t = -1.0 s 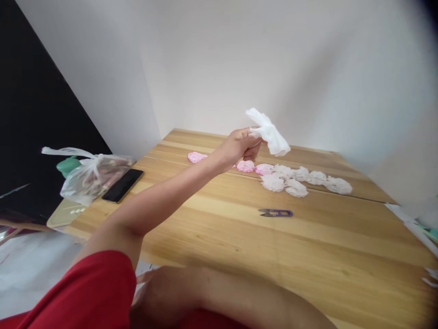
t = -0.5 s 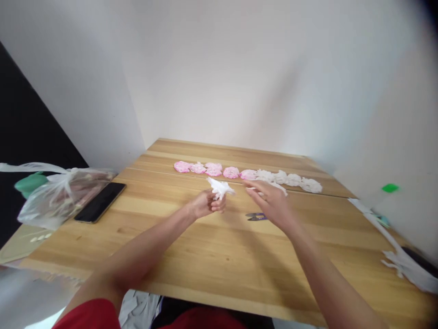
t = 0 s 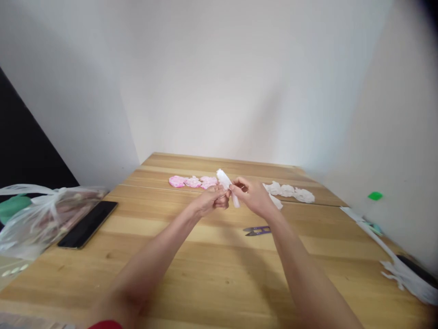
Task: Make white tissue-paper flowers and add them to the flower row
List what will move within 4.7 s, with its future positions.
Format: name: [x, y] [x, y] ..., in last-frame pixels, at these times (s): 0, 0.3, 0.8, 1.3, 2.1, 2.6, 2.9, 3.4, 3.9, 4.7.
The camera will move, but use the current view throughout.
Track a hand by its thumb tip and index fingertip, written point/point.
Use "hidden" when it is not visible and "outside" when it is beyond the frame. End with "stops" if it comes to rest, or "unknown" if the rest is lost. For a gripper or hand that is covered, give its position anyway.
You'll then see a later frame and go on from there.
left hand: [229, 189]/[226, 198] [230, 183]/[228, 190] [226, 183]/[213, 195] [232, 185]/[227, 193] [230, 179]/[232, 187] [232, 179]/[232, 187] [231, 177]/[229, 186] [230, 181]/[224, 191] [229, 189]/[221, 194] [238, 191]/[230, 196]
right hand: [232, 187]/[230, 190] [233, 177]/[232, 171] [232, 186]/[225, 176] [234, 184]/[232, 188] [239, 179]/[233, 178] [235, 184]/[229, 179] [236, 182]/[232, 179] [235, 181]/[233, 182] [236, 182]/[235, 185] [237, 186]/[235, 173]

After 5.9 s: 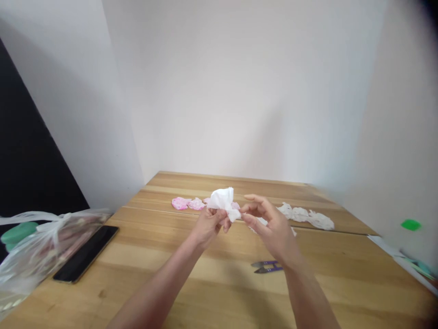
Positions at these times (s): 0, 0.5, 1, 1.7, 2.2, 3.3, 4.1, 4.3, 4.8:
white pleated tissue-paper flower: [225, 203] [226, 202] [227, 213] [231, 212] [233, 209] [226, 204] stops
left hand: [228, 209]/[228, 221] [230, 211]/[230, 228] [231, 214]/[231, 219] [233, 214]/[231, 218] [236, 216]/[236, 219] [228, 212]/[226, 218] [232, 212]/[230, 222] stops
right hand: [241, 213]/[242, 200] [237, 212]/[234, 212] [247, 213]/[239, 207] [238, 211]/[239, 217] [240, 208]/[241, 216] [238, 212]/[234, 209] stops

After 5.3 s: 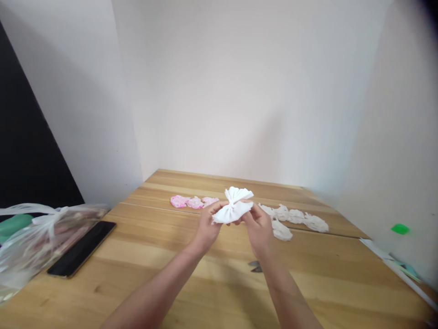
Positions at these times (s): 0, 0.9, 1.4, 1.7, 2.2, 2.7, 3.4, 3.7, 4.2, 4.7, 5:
white pleated tissue-paper flower: [233, 206] [234, 206] [234, 208] [234, 206] [227, 198] [231, 203] [233, 205] [233, 205] [233, 210] [235, 213] [236, 212]
left hand: [232, 214]/[236, 209] [236, 210]/[234, 199] [240, 216]/[240, 205] [241, 217]/[239, 204] [232, 206]/[226, 206] [234, 208]/[230, 210] [231, 206]/[230, 203] [235, 209]/[233, 207] [236, 213]/[236, 209] [234, 212]/[235, 213] [232, 212]/[234, 213]
right hand: [239, 207]/[235, 207] [239, 206]/[238, 207] [240, 208]/[245, 211] [238, 208]/[245, 208] [232, 215]/[232, 196] [231, 212]/[230, 210] [238, 207]/[238, 210] [237, 208]/[236, 210] [239, 212]/[239, 212] stops

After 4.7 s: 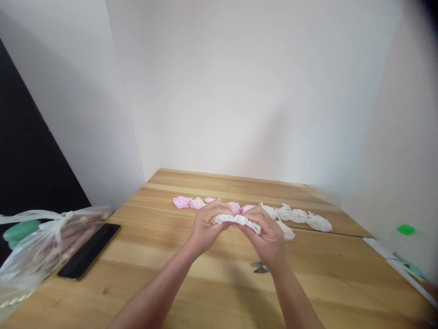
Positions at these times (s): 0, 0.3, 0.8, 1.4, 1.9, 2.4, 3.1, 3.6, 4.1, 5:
white pleated tissue-paper flower: [237, 220] [238, 220] [236, 218] [234, 211] [233, 207] [236, 214] [234, 214] [237, 219] stops
left hand: [236, 220]/[237, 220] [234, 220]/[236, 221] [238, 222]/[235, 208] [237, 218]/[238, 213] [235, 216]/[236, 207] [238, 221]/[236, 219] [231, 215]/[231, 211] [235, 222]/[238, 212] [237, 219]/[242, 214] [235, 216]/[237, 226]
right hand: [240, 223]/[238, 218] [241, 222]/[238, 220] [240, 220]/[238, 219] [240, 220]/[244, 202] [238, 216]/[236, 212] [237, 220]/[235, 215] [240, 219]/[237, 215] [240, 220]/[237, 219] [240, 219]/[238, 222] [241, 219]/[236, 215]

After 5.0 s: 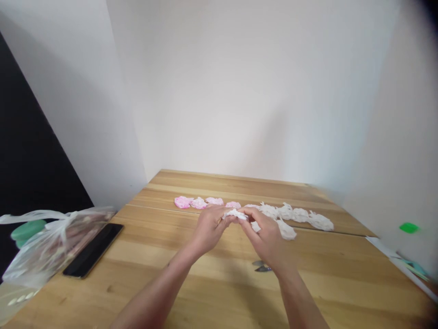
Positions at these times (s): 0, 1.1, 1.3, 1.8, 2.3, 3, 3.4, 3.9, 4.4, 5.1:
white pleated tissue-paper flower: [237, 216] [242, 216] [244, 212] [231, 216] [205, 229] [204, 240] [203, 242] [201, 238] [191, 224] [210, 230]
left hand: [237, 215]/[238, 225] [238, 217]/[237, 200] [244, 228]/[245, 207] [237, 225]/[239, 225] [214, 236]/[218, 243] [213, 250]/[220, 253] [215, 251]/[218, 253] [211, 243]/[216, 247] [201, 225]/[207, 224] [223, 240]/[222, 242]
right hand: [242, 218]/[237, 214] [251, 215]/[253, 219] [250, 210]/[254, 217] [252, 206]/[248, 210] [220, 225]/[215, 220] [220, 223]/[221, 230] [210, 234]/[215, 244] [244, 215]/[241, 225] unknown

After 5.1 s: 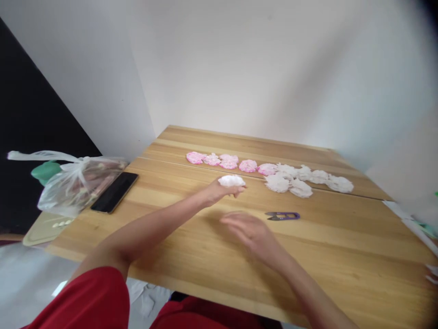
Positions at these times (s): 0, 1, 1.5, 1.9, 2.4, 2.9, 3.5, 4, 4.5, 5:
white pleated tissue-paper flower: [231, 181] [276, 142] [268, 138] [270, 147] [264, 147] [266, 149] [266, 151] [270, 146] [280, 143] [278, 144]
left hand: [247, 190]/[243, 192] [271, 153]/[267, 157] [266, 146]/[269, 158] [270, 155]/[267, 170] [270, 158]/[264, 167] [264, 159]/[258, 171] [264, 160]/[267, 163] [266, 157]/[261, 171] [271, 147]/[268, 169] [276, 151]/[270, 163]
right hand: [231, 225]/[218, 223] [285, 142]/[280, 145] [279, 149]/[271, 149] [270, 160]/[269, 174] [270, 155]/[272, 170] [266, 158]/[267, 167] [262, 159]/[257, 163] [267, 149]/[261, 164] [276, 144]/[256, 151] [271, 150]/[257, 156]

